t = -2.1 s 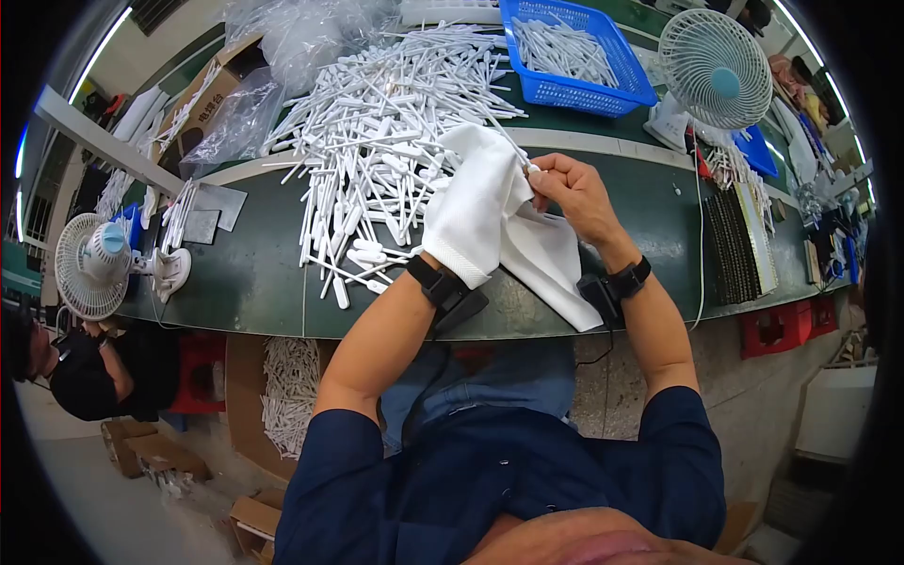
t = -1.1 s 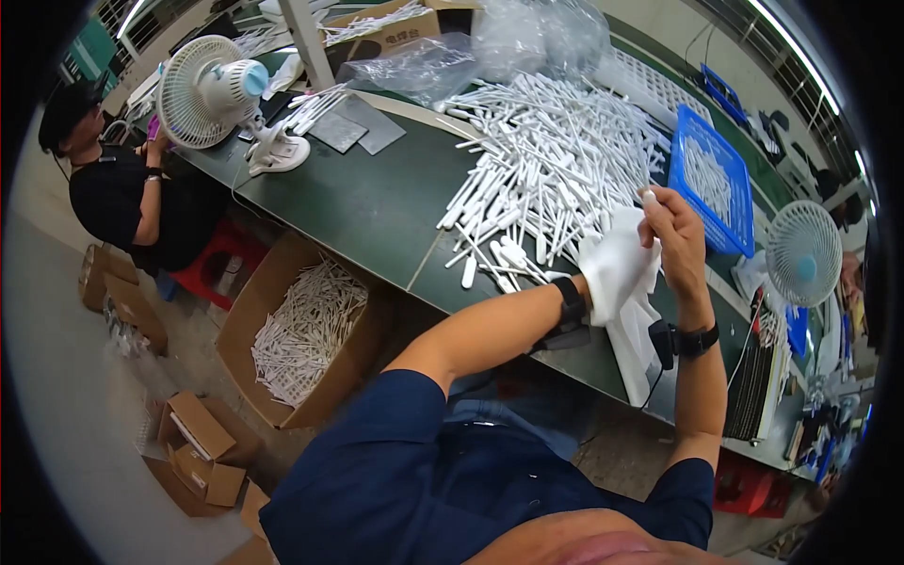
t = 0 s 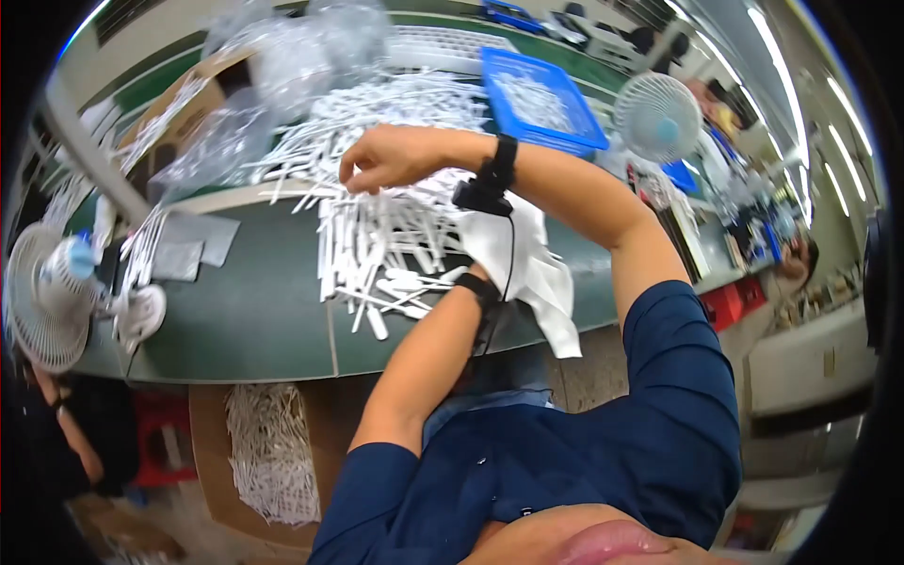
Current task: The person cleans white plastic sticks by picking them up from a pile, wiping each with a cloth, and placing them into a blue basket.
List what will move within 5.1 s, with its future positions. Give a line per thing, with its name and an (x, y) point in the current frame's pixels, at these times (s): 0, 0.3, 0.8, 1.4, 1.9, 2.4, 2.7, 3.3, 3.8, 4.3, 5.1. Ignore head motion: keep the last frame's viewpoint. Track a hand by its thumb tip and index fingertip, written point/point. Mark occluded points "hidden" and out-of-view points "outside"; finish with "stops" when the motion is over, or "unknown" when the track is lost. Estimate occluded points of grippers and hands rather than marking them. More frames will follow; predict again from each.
white cloth: (523, 261) (510, 261) (517, 261) (532, 263) (528, 261) (548, 247) (547, 236) (549, 224) (525, 247) (500, 255) (492, 228)
white plastic stick: hidden hidden hidden hidden hidden hidden hidden hidden hidden (486, 194) (486, 218)
left hand: (525, 240)/(527, 227) (532, 235)/(529, 225) (534, 200)/(537, 216) (539, 200)/(546, 215) (534, 199)/(545, 214) (551, 193)/(554, 214) (544, 188)/(548, 208) (540, 174)/(548, 200) (509, 172)/(530, 184) (483, 181)/(507, 196) (483, 173)/(509, 183)
right hand: (354, 182)/(353, 177) (512, 204)/(505, 195) (569, 224)/(562, 221) (569, 229)/(563, 227) (731, 158)/(721, 151) (670, 94)/(658, 90) (666, 93)/(655, 93) (665, 112)/(660, 98) (690, 140)/(689, 122) (491, 202)/(496, 200) (504, 235)/(497, 243)

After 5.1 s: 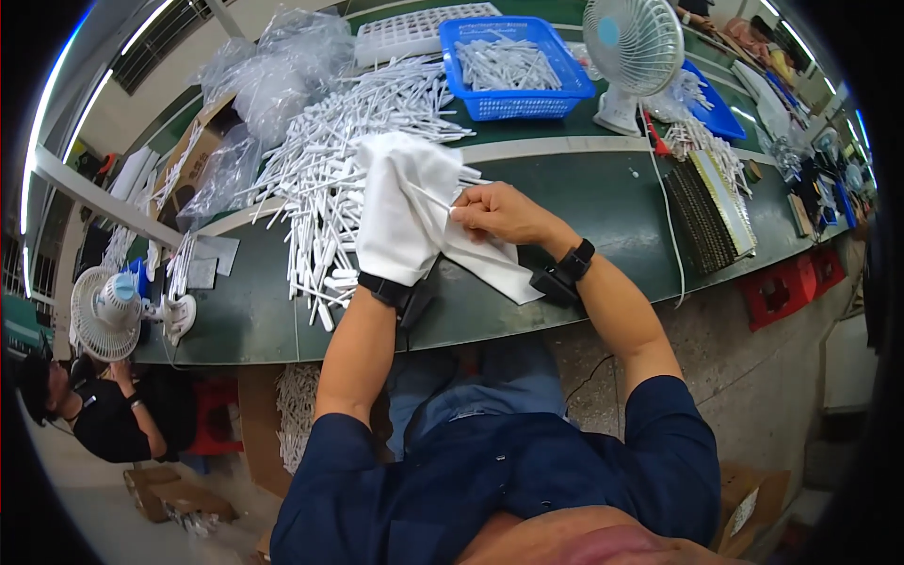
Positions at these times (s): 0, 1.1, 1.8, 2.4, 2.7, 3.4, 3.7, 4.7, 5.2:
white cloth: (421, 212) (467, 238) (453, 237) (455, 237) (454, 233) (452, 233) (444, 234) (434, 228) (435, 224)
white plastic stick: (435, 201) (514, 154) (502, 166) (498, 167) (495, 163) hidden hidden hidden hidden
white plastic stick: hidden hidden hidden hidden hidden hidden (479, 170) (473, 147) (457, 207)
left hand: (399, 160)/(435, 161) (489, 197)/(492, 208) (471, 173)/(481, 208) (464, 170)/(476, 191) (463, 182)/(471, 195) (440, 171)/(456, 190) (430, 169)/(443, 194) (405, 156)/(442, 181) (436, 175)/(459, 184)
right hand: (454, 216)/(456, 224) (494, 161)/(483, 170) (506, 144)/(494, 167) (503, 144)/(492, 165) (510, 140)/(497, 158) (484, 135)/(483, 139) (488, 176)/(490, 165) (497, 173)/(492, 179) (462, 221)/(460, 227)

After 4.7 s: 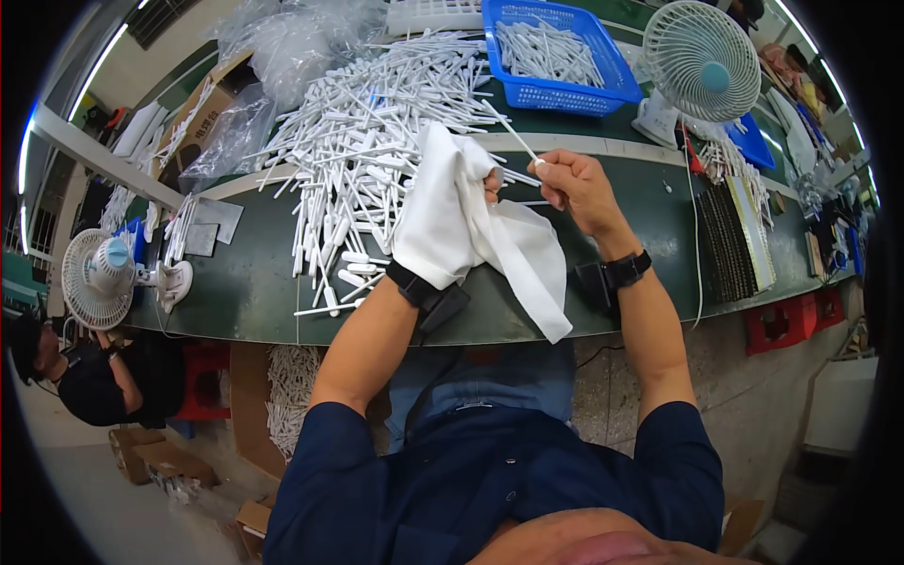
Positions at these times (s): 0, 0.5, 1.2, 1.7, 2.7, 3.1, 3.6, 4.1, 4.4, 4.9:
white cloth: (469, 219) (468, 215) (504, 234) (498, 237) (503, 242) (511, 242) (504, 241) (490, 239) (482, 228) (471, 215)
white plastic stick: (517, 137) (493, 199) (543, 155) (562, 162) hidden hidden hidden hidden hidden hidden
white plastic stick: hidden hidden hidden hidden hidden hidden hidden (523, 126) (508, 127) (490, 158)
left hand: (447, 137)/(484, 170) (477, 162)/(500, 175) (528, 184)/(530, 195) (532, 166)/(536, 192) (530, 186)/(528, 218) (526, 216)/(540, 215) (523, 225)/(524, 223) (502, 166)/(507, 202) (484, 154)/(501, 188) (454, 143)/(494, 160)
right hand: (540, 169)/(532, 173) (497, 214)/(493, 220) (542, 160)/(528, 167) (606, 136)/(583, 144) (468, 146)/(480, 144) (487, 146)/(494, 142) (520, 148)/(526, 140) (541, 155)/(530, 158) (528, 162)/(516, 163) (514, 176)/(503, 177)

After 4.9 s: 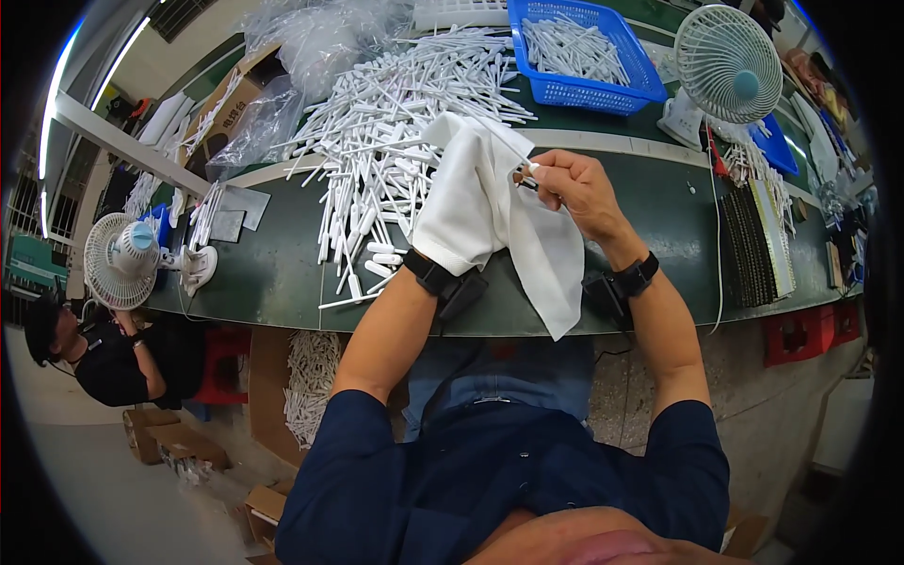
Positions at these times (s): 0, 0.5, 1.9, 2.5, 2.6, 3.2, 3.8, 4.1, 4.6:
white cloth: (492, 205) (505, 196) (524, 217) (492, 221) (498, 220) (506, 223) (501, 220) (493, 208) (516, 226)
white plastic stick: (511, 150) hidden (577, 150) (549, 132) (562, 125) hidden hidden hidden hidden
white plastic stick: hidden hidden hidden hidden hidden hidden (511, 84) (585, 160) (542, 147)
left hand: (475, 134)/(514, 151) (495, 150)/(514, 153) (536, 165)/(544, 168) (501, 150)/(511, 167) (506, 147)/(515, 168) (515, 149)/(526, 171) (505, 138)/(518, 163) (502, 133)/(518, 150) (536, 159)/(554, 177)
right hand: (535, 167)/(523, 168) (513, 193)/(518, 204) (594, 128)/(584, 143) (606, 108)/(592, 113) (616, 104)/(601, 108) (498, 97)/(503, 98) (531, 85)/(542, 93) (614, 102)/(603, 104) (552, 137)/(548, 136)

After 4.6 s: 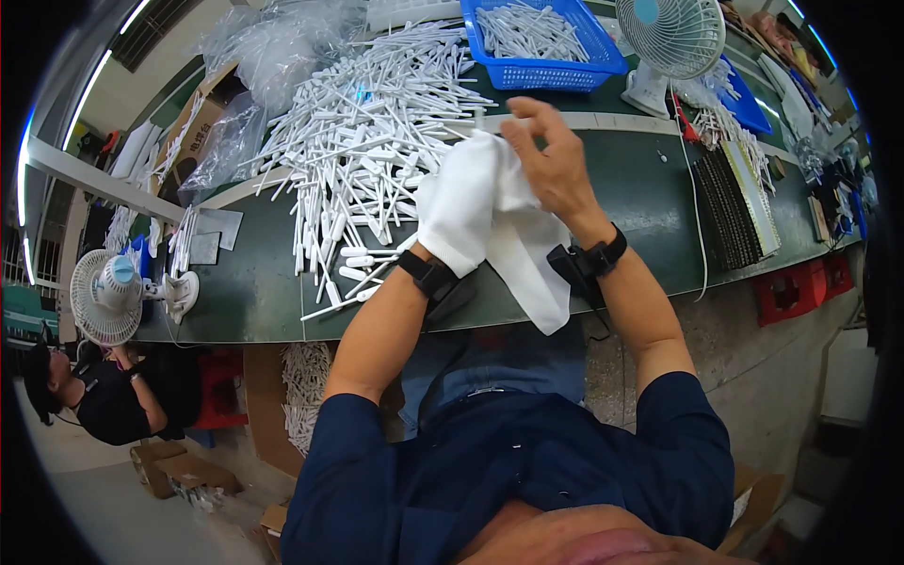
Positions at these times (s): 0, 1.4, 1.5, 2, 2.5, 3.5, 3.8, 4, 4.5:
white cloth: (487, 215) (462, 193) (459, 193) (452, 196) (463, 200) (538, 244) (557, 222) (558, 233) (549, 238)
white plastic stick: (506, 133) (478, 176) (473, 171) (464, 151) (491, 148) hidden hidden hidden hidden
left hand: (500, 146)/(520, 161) (439, 137)/(485, 143) (434, 134)/(483, 139) (439, 138)/(475, 133) (456, 134)/(487, 139) (555, 192)/(554, 180) (576, 184)/(577, 176) (578, 198)/(581, 194) (545, 161)/(555, 169)
right hand: (514, 122)/(511, 122) (480, 187)/(481, 196) (480, 187)/(478, 195) (480, 181)/(475, 189) (496, 155)/(487, 154) (183, 132)/(192, 139) (316, 295)/(327, 288) (347, 321)/(356, 310) (328, 241)/(331, 228)

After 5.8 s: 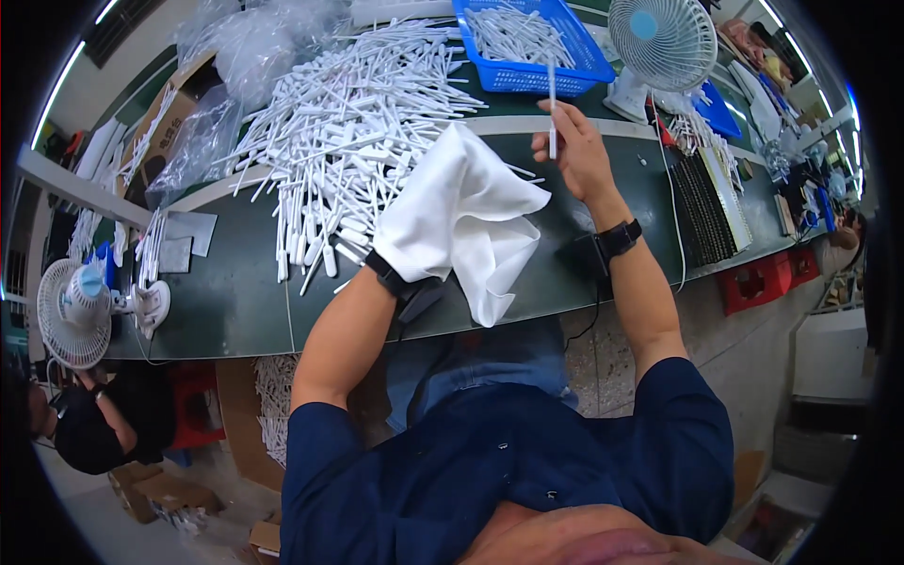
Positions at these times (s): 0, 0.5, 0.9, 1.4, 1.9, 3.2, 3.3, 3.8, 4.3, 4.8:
white plastic stick: (552, 113) (515, 107) (514, 127) (513, 127) (505, 125) (491, 130) (487, 134) (489, 135) (496, 126) (489, 135)
left hand: (461, 148)/(490, 149) (441, 144)/(483, 149) (440, 143)/(483, 149) (446, 141)/(494, 150) (446, 144)/(491, 153) (450, 149)/(490, 161) (452, 147)/(492, 159) (458, 146)/(497, 166) (462, 142)/(496, 157) (464, 155)/(493, 170)
right hand: (552, 117)/(539, 112) (537, 134)/(515, 131) (529, 143)/(508, 145) (525, 143)/(503, 144) (520, 145)/(497, 146) (503, 160)/(482, 162) stops

